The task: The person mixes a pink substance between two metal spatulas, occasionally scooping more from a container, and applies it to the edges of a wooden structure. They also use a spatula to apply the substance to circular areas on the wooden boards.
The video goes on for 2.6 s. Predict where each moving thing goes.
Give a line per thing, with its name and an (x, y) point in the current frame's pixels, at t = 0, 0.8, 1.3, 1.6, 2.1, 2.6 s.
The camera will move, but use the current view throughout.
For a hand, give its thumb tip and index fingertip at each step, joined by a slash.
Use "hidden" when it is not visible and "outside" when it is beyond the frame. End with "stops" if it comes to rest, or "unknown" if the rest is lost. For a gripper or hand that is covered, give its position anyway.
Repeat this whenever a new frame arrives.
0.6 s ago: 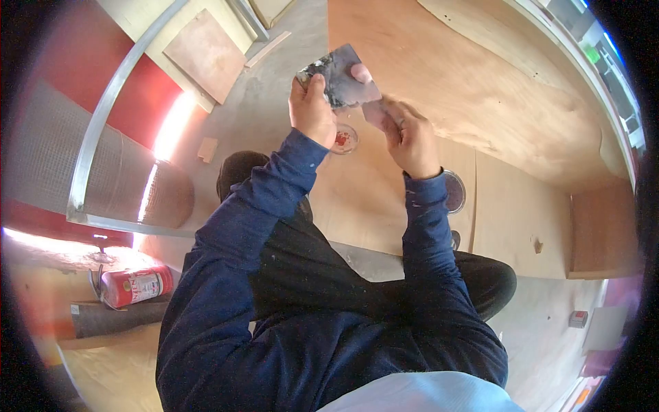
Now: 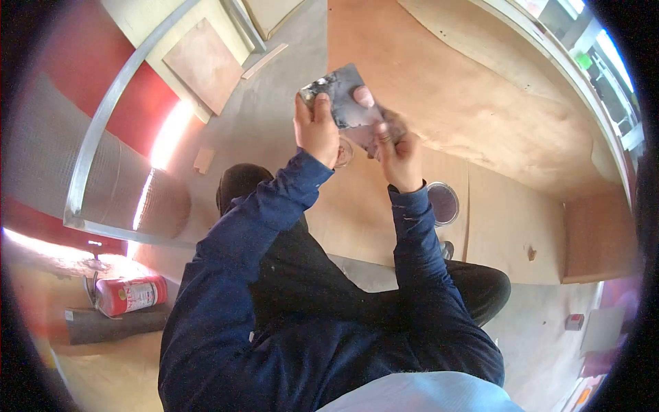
metal spatula with pink putty blob: (341, 97) (334, 49) (301, 49) (272, 52) (292, 55) (291, 55)
flat metal spatula: (371, 135) (412, 93) (347, 87) (346, 28) outside outside
left hand: (326, 95)/(325, 87) (314, 43)/(324, 36) (288, 48)/(295, 47) (253, 50)/(255, 44) (275, 54)/(281, 46) (274, 53)/(281, 46)
right hand: (376, 124)/(373, 120) (418, 108)/(409, 74) (361, 113)/(338, 82) (347, 54)/(324, 18) (341, 9)/outside (344, 15)/outside

